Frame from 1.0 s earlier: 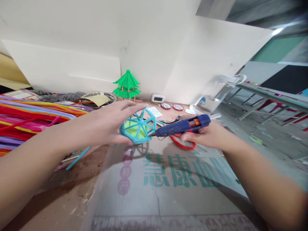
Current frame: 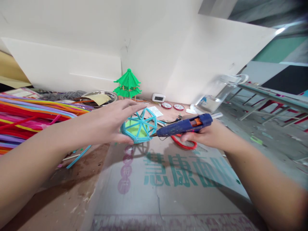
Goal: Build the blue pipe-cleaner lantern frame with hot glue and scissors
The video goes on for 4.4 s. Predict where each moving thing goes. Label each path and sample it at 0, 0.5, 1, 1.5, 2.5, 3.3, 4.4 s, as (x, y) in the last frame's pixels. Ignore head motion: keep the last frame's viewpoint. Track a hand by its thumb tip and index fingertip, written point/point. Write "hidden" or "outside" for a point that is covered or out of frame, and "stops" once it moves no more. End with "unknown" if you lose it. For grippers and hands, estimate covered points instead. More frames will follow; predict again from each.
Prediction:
blue pipe-cleaner lantern frame with green base: (140, 127) (140, 127) (140, 127) (134, 124) (131, 129) (135, 130) (135, 130)
dark blue hot glue gun: (187, 126) (186, 125) (186, 125) (193, 113) (164, 105) stops
short blue pipe-cleaner piece: hidden hidden hidden hidden hidden (163, 99) (146, 114)
left hand: (133, 139)/(149, 105) (133, 139)/(149, 105) (133, 139)/(148, 105) (130, 135)/(142, 103) (125, 136)/(133, 103) (135, 117)/(139, 99) (135, 110)/(127, 119)
right hand: (178, 140)/(174, 132) (176, 138)/(169, 127) (177, 138)/(170, 129) (186, 124)/(182, 126) (171, 113)/(174, 113) (169, 102)/(166, 104) (156, 121)/(155, 125)

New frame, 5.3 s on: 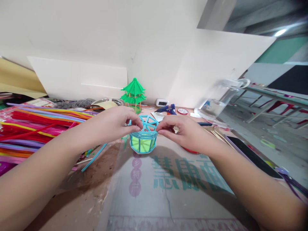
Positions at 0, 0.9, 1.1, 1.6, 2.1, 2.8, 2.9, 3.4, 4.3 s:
scissors with red and yellow handles: (188, 149) (188, 149) (188, 149) (188, 149) (188, 149) (184, 135) (186, 133) (201, 131) (195, 135)
short blue pipe-cleaner piece: (145, 133) (145, 134) (145, 134) (154, 134) (154, 134) (154, 134) (154, 134) (154, 134) (160, 138)
left hand: (139, 127)/(141, 130) (136, 130)/(139, 134) (138, 130)/(140, 133) (140, 142)/(149, 109) (140, 144)/(149, 114) (140, 142)/(139, 128) (142, 141)/(143, 126) (139, 137)/(142, 130) (147, 149)/(146, 125)
right hand: (159, 131)/(157, 134) (158, 132)/(154, 136) (158, 132)/(153, 136) (166, 120)/(165, 117) (177, 126)/(178, 126) (183, 139)/(174, 127) (186, 138)/(178, 125) (183, 131)/(185, 127) (178, 137)/(179, 126)

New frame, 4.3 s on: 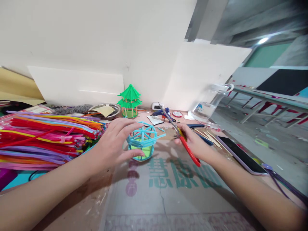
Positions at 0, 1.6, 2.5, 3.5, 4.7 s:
blue pipe-cleaner lantern frame with green base: (142, 141) (143, 141) (130, 121) (138, 132) (139, 138)
scissors with red and yellow handles: (180, 135) (181, 133) (180, 138) (171, 145) (173, 137)
short blue pipe-cleaner piece: (154, 139) (154, 139) (142, 120) (153, 136) hidden
left hand: (142, 150)/(141, 128) (142, 152)/(147, 127) (135, 135)/(135, 122) (142, 145)/(143, 127) (139, 149)/(141, 132)
right hand: (171, 139)/(172, 128) (173, 138)/(172, 128) (171, 145)/(172, 127) (164, 156)/(162, 137) (173, 142)/(171, 130)

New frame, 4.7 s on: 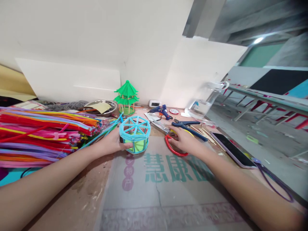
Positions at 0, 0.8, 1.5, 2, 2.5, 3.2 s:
scissors with red and yellow handles: (169, 133) (171, 139) (174, 149) stops
right hand: (170, 139)/(168, 127) (137, 134)/(138, 134) (145, 124)/(141, 126) (144, 130)/(139, 133) (140, 134)/(136, 136) (138, 135)/(135, 138)

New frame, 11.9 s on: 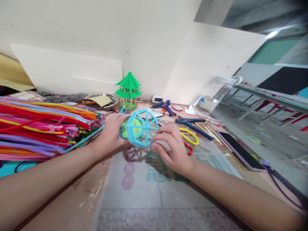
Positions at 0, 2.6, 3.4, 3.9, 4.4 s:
blue pipe-cleaner lantern frame with green base: (140, 128) hidden (137, 130) (146, 126) (144, 128)
right hand: (155, 143)/(153, 141) (154, 147)/(151, 150) (149, 135)/(146, 133) (158, 132)/(153, 133) (159, 130)/(161, 133)

